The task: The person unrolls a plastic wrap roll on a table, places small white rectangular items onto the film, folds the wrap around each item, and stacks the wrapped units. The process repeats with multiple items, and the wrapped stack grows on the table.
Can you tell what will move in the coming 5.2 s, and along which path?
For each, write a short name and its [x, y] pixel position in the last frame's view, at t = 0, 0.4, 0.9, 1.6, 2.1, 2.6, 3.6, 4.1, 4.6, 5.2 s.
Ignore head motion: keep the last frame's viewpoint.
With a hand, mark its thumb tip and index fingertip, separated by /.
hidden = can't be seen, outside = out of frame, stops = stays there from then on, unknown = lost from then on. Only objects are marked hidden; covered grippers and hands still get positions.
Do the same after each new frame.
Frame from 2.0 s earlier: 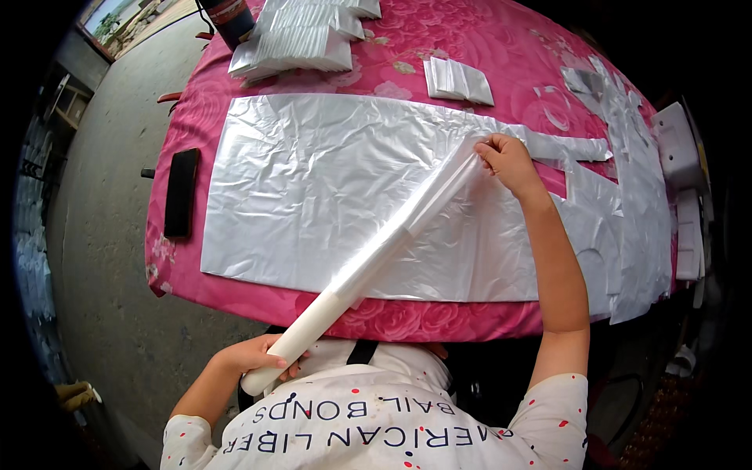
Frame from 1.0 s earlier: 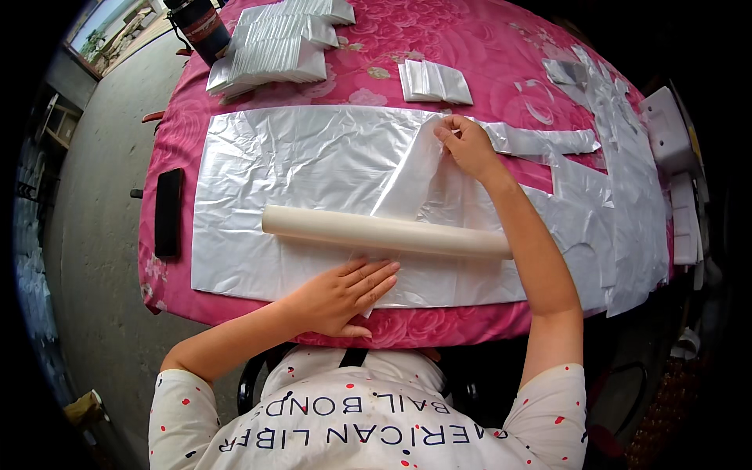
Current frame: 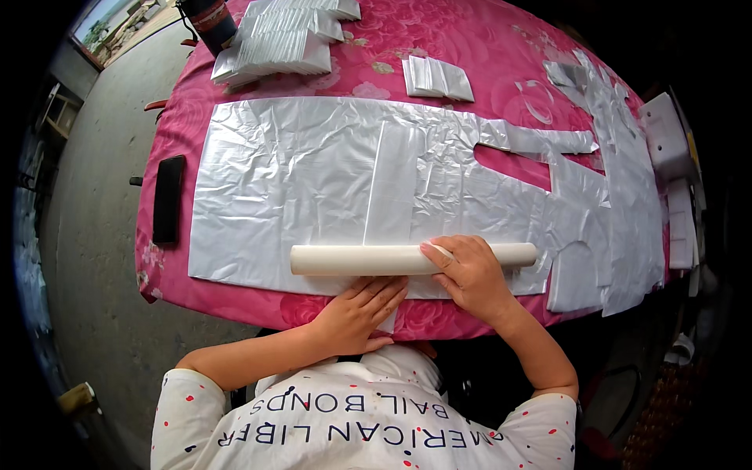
white plastic pipe: [414, 258] [416, 137] stops
translucent white plastic bag: [389, 223] [387, 222] [388, 227] [391, 198] [392, 197] [392, 218] [386, 215] [384, 214] [295, 347] [299, 318]
left hand: [392, 340]/[404, 288] [387, 342]/[403, 301] [369, 338]/[384, 313] [367, 249]/[362, 198] [383, 263]/[387, 217] [369, 266]/[393, 242] [386, 246]/[377, 193] [409, 262]/[379, 189] [292, 327]/[307, 331] [297, 336]/[298, 319]
right hand: [440, 274]/[428, 243] [428, 156]/[419, 126] [411, 275]/[384, 255] [400, 215]/[407, 230] [406, 236]/[409, 197] [412, 238]/[397, 226] [392, 217]/[406, 234] [417, 237]/[428, 227] [308, 279]/[306, 226] [326, 305]/[331, 296]

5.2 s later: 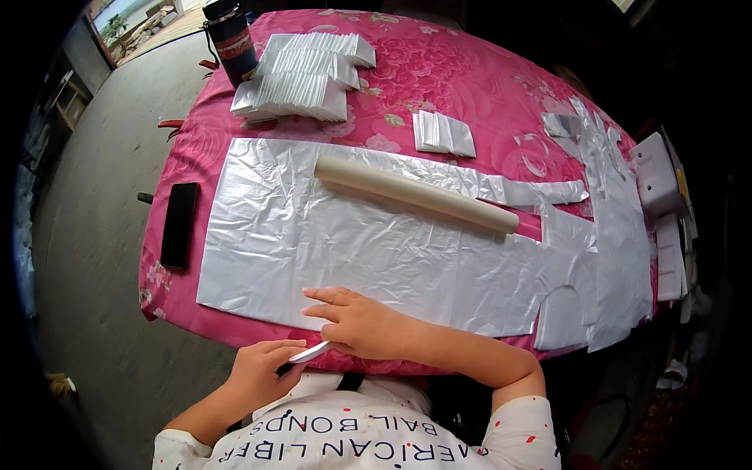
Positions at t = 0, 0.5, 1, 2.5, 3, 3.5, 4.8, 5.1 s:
white plastic pipe: [418, 194] [418, 194] [418, 207] [447, 278] [447, 278] [447, 278] [447, 282] [450, 285]
translucent white plastic bag: [308, 352] [464, 138] stops
translucent white plastic bag: hidden hidden hidden [498, 285] [383, 284] [403, 293] [435, 261] [442, 252]
left hand: [301, 368]/[303, 352] [317, 361]/[319, 343] [349, 346]/[354, 321] [459, 315]/[459, 297] [334, 288]/[337, 282] [385, 301]/[376, 296] [376, 267]/[391, 236] [430, 285]/[438, 248]
right hand: [330, 341]/[336, 333] [466, 143]/[474, 145] [461, 241]/[466, 215] [447, 341]/[457, 330] [414, 365]/[419, 351] [405, 317]/[410, 310] [431, 376]/[442, 367] [431, 379]/[441, 372]

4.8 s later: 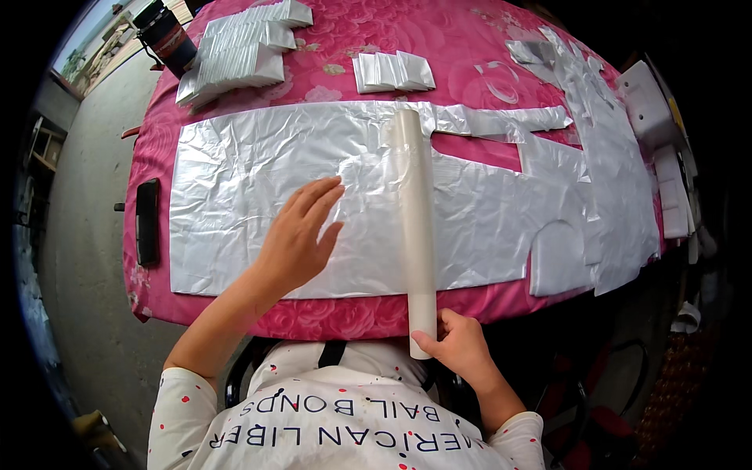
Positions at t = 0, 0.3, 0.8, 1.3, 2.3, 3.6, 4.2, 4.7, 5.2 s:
white plastic pipe: [418, 229] [421, 232] [419, 231] [419, 231] [419, 231] [419, 231] [265, 215] [213, 231] [202, 234]
translucent white plastic bag: [394, 206] [405, 196] [410, 189] [424, 181] [329, 188] [342, 210] [247, 215] [208, 202] [204, 198]
left hand: [330, 222]/[338, 185] [398, 235]/[401, 193] [398, 237]/[399, 195] [400, 238]/[399, 195] [318, 270]/[320, 247] [277, 256]/[276, 213] [200, 232]/[203, 220] [220, 322]/[191, 296] [198, 347]/[241, 312]
right hand: [415, 336]/[430, 325] [414, 340]/[429, 331] [416, 136]/[418, 152] [578, 116]/[569, 105] [285, 146]/[273, 156] [453, 254]/[453, 198] [255, 396]/[214, 358] [202, 248]/[185, 219] [188, 203]/[205, 183]

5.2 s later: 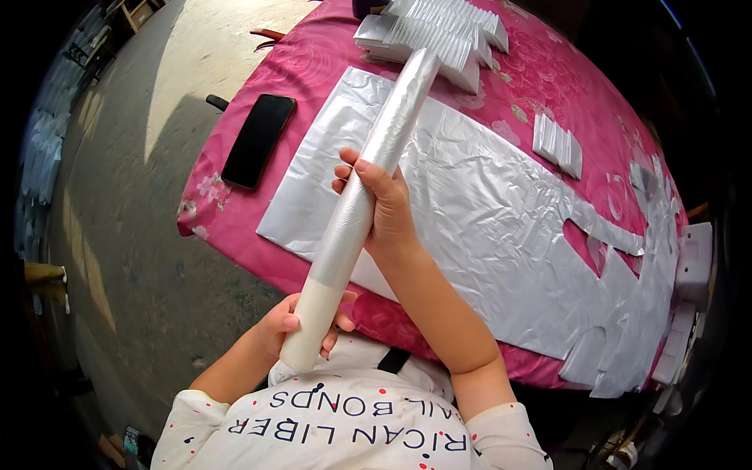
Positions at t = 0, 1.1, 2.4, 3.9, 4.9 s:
white plastic pipe: [360, 202] [399, 293] [417, 342] [531, 259] [520, 200]
translucent white plastic bag: [376, 164] [454, 259] [501, 249] [468, 250] [464, 267]
left hand: [299, 324]/[351, 297] [356, 336]/[357, 336] [338, 356]/[349, 321] [418, 349]/[459, 309] [407, 345]/[430, 341]
right hand: [359, 161]/[365, 143] [537, 209]/[536, 200] [578, 210]/[575, 210] [533, 286]/[548, 259] [458, 327]/[444, 299]

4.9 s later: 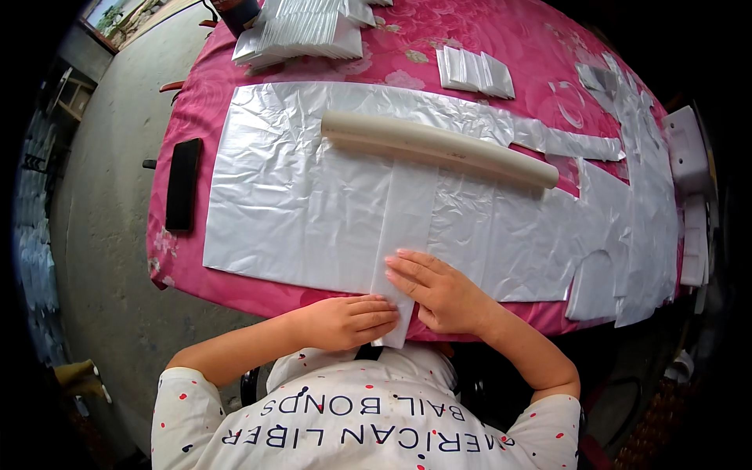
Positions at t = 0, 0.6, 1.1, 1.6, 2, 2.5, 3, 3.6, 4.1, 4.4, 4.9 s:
translucent white plastic bag: [407, 235] [413, 241] [412, 205] [414, 207] [413, 249] [419, 222] [418, 223] [418, 223] [289, 342] [336, 294] [494, 80]
left hand: [374, 332]/[396, 322] [396, 288]/[395, 227] [406, 290]/[406, 229] [391, 245]/[412, 217] [381, 283]/[409, 259] [401, 226]/[380, 177] [433, 264]/[422, 200] [377, 292]/[387, 264] [307, 328]/[313, 332] [334, 321]/[330, 292] [336, 323]/[336, 290]
right hand: [423, 299]/[392, 274] [426, 260]/[419, 249] [425, 244]/[435, 218] [439, 235]/[424, 206] [434, 272]/[423, 259] [428, 231]/[433, 243] [427, 232]/[433, 241] [398, 228]/[407, 185] [285, 354]/[271, 314] [360, 285]/[360, 276] [500, 85]/[509, 89]

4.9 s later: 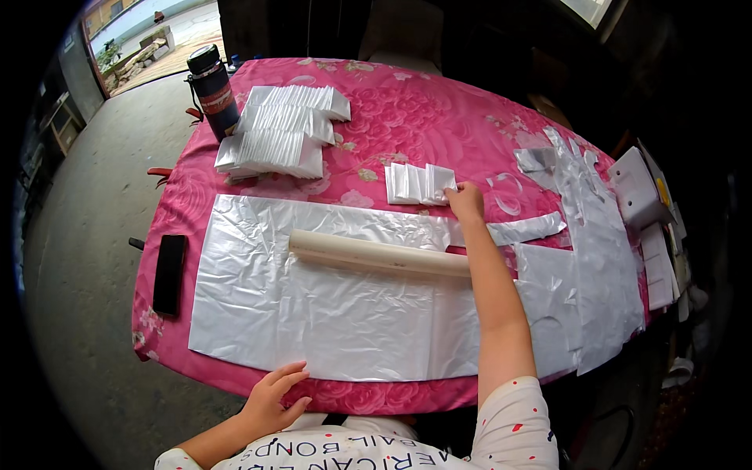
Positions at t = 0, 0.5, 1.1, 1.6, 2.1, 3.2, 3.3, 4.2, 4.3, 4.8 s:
white plastic pipe: [385, 255] [403, 262] [418, 328] [426, 329] [421, 332] [426, 334] stops
translucent white plastic bag: hidden hidden [586, 310] [574, 318] [376, 328] [417, 312] [419, 311] [439, 294] [440, 295] [348, 274]
left hand: [308, 402]/[307, 375] [340, 389]/[350, 357] [432, 399]/[436, 361] [438, 396]/[447, 361] [295, 327]/[298, 327] [409, 347]/[411, 308] [408, 348]/[409, 308] [411, 347]/[411, 308] [412, 347]/[412, 308] [412, 339]/[414, 306]
right hand: [446, 187]/[455, 188] [463, 300]/[471, 271] [552, 317]/[558, 304] [556, 327]/[560, 327] [413, 413]/[432, 396] [420, 401]/[431, 401] [425, 363]/[431, 362] [607, 237]/[598, 224] [613, 231]/[607, 217] [236, 282]/[228, 250]

